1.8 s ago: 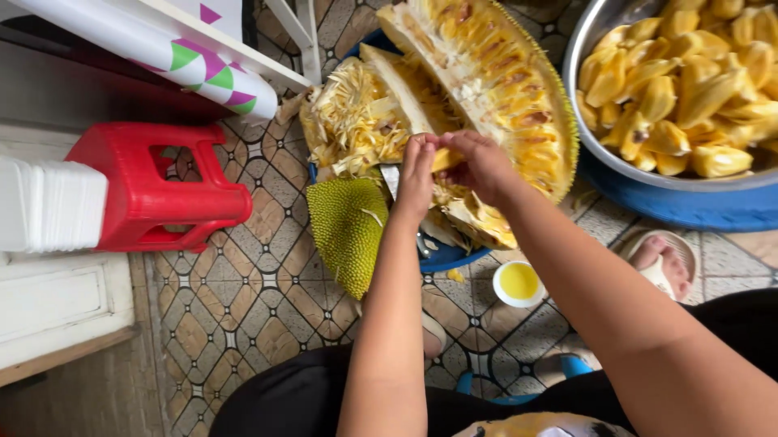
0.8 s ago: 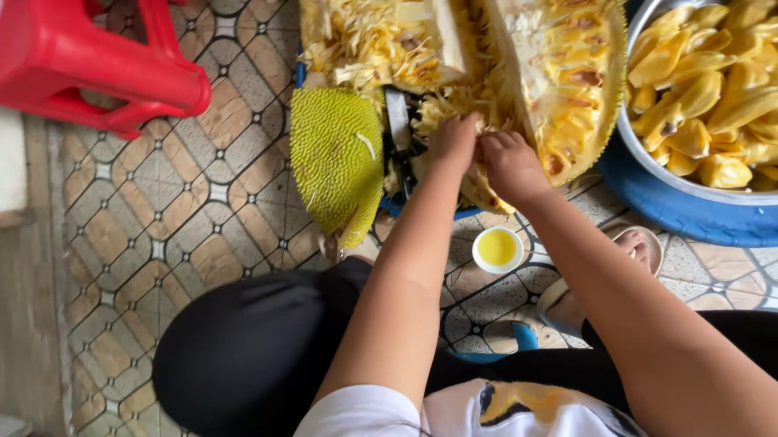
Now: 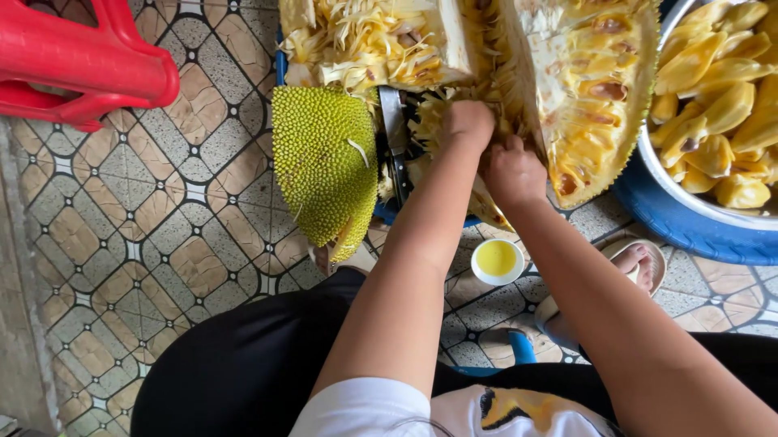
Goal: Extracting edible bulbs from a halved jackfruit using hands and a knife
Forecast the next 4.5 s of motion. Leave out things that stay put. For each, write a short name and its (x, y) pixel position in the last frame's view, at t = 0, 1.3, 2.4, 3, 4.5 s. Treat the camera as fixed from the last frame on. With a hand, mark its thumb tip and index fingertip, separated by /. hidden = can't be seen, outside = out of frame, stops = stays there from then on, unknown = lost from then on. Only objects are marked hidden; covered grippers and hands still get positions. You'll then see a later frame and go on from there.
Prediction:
small fibrous jackfruit section: (468, 152) (497, 187) (476, 146) (463, 144) (476, 142)
left hand: (482, 115)/(478, 121) (480, 99)/(489, 82) (459, 191)/(466, 177) (480, 170)/(467, 183) (476, 167)/(474, 174)
right hand: (497, 159)/(500, 155) (513, 89)/(492, 89) (510, 176)/(518, 157) (492, 188)/(506, 170) (505, 163)/(506, 159)

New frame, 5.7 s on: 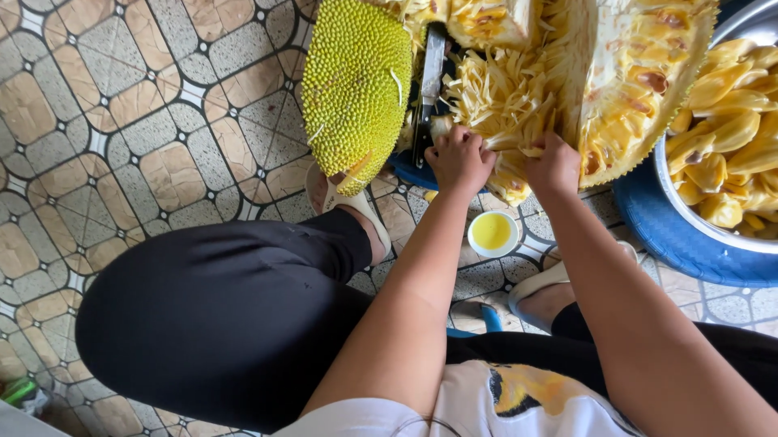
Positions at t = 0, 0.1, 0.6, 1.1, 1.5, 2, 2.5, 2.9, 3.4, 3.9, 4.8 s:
long yellow jackfruit bulb: (532, 151) (537, 156) (551, 154) (675, 140) (745, 117) hidden hidden hidden hidden hidden hidden
left hand: (488, 153)/(478, 151) (490, 152)/(480, 149) (494, 148)/(485, 146) (490, 149)/(484, 148) (490, 149)/(484, 148) (489, 153)/(480, 150) (490, 152)/(479, 150) (489, 154)/(477, 152) (485, 150)/(476, 149) (496, 146)/(494, 154) (491, 155)/(481, 158)
right hand: (530, 156)/(535, 148) (531, 160)/(539, 151) (561, 144)/(560, 145) (663, 151)/(638, 143) (766, 128)/outside (508, 178)/(521, 162) (524, 179)/(522, 184) (523, 182)/(524, 186) (540, 198)/(539, 195) (743, 103)/outside (494, 137)/(499, 142)

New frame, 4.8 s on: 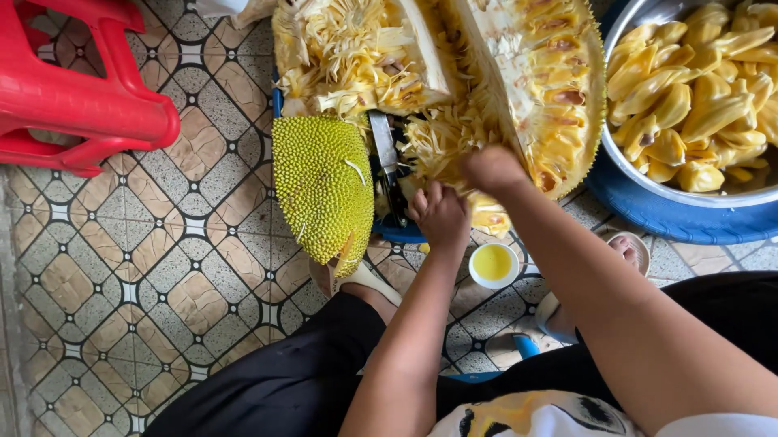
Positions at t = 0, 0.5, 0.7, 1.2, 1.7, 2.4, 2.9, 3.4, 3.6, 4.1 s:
small fibrous jackfruit section: (452, 164) (453, 160) (453, 159) (458, 159) (459, 169) (474, 218) stops
pale yellow jackfruit bulb: hidden hidden hidden hidden (541, 163) (439, 197) (456, 218) (402, 194) (348, 212) (445, 360)
left hand: (462, 197)/(454, 203) (467, 200)/(460, 198) (464, 204)/(457, 204) (457, 196)/(456, 191) (469, 175)/(466, 172) (405, 173)/(448, 145) (416, 194)/(478, 204) (397, 168)/(414, 170) (309, 198)/(323, 203) (401, 386)/(404, 370)
right hand: (463, 177)/(470, 178) (477, 170)/(485, 172) (479, 173)/(488, 181) (514, 183)/(516, 183) (529, 159)/(526, 147) (545, 124)/(518, 137) (451, 198)/(453, 168) (478, 169)/(478, 165) (486, 164)/(481, 163) (480, 148)/(454, 134)

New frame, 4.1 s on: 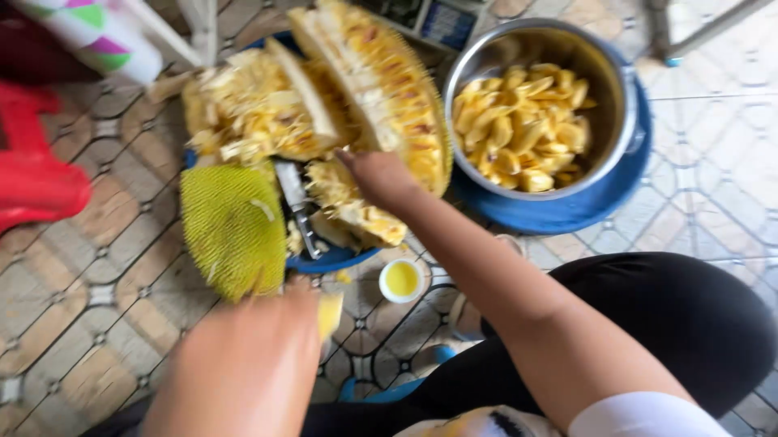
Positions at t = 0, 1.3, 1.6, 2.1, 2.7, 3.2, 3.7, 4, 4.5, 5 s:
small fibrous jackfruit section: (355, 204) (381, 189) (368, 190) (360, 190) (361, 189) (358, 193) (358, 193) (361, 190) (363, 190) (374, 207)
yellow jackfruit bulb: hidden hidden hidden hidden hidden hidden hidden hidden (378, 180) (356, 178)
left hand: (291, 345)/(290, 326) (366, 193)/(362, 179) (400, 230)/(390, 211) (393, 243)/(383, 216) (394, 241)/(381, 219) (392, 241)/(379, 216) (392, 242)/(381, 216) (393, 241)/(379, 216) (392, 238)/(384, 209) (332, 169)/(343, 166)
right hand: (360, 164)/(340, 156) (546, 115)/(572, 102) (407, 154)/(402, 149) (395, 192)/(393, 181) (394, 193)/(392, 185) (396, 211)/(394, 206) (401, 213)/(398, 203) (408, 217)/(406, 210) (383, 193)/(386, 191) (367, 175)/(351, 163)

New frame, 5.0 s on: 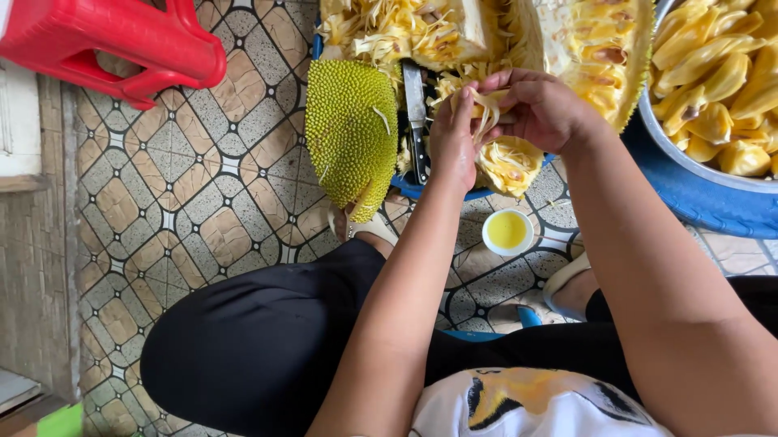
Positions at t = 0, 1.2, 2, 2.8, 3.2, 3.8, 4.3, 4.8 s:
small fibrous jackfruit section: (498, 146) (480, 120) (484, 120) (480, 118) (480, 118) (484, 115) (493, 114) (486, 119)
left hand: (465, 91)/(476, 88) (499, 169)/(497, 146) (484, 133)/(482, 133) (484, 136)/(480, 132) (508, 156)/(493, 134) (503, 181)/(486, 146) (483, 112)/(482, 107) (522, 190)/(501, 144)
right hand: (503, 105)/(488, 87) outside (514, 100)/(525, 93) (494, 122)/(501, 127) (501, 118)/(507, 123) (513, 138)/(524, 142) (542, 36)/(520, 42) outside

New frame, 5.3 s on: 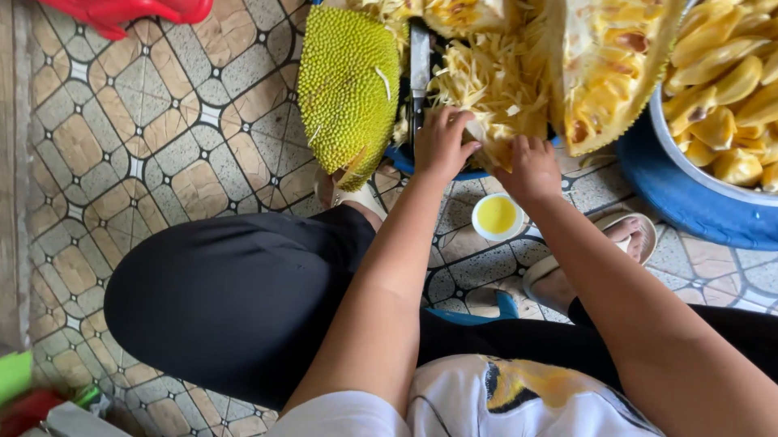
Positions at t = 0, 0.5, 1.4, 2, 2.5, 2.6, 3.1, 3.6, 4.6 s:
left hand: (476, 145)/(471, 116) (489, 146)/(488, 118) (495, 141)/(498, 133) (508, 94)/(479, 137) (518, 150)/(523, 135) (518, 144)/(521, 139) (506, 119)/(505, 119) (496, 113)/(499, 113) (481, 141)/(480, 122)
right hand: (495, 172)/(516, 149) (499, 157)/(509, 146) (508, 148)/(511, 143) (529, 130)/(533, 145) (524, 139)/(526, 136) (525, 135)/(526, 134) (540, 128)/(532, 130) (565, 112)/(552, 121) (508, 102)/(505, 95)

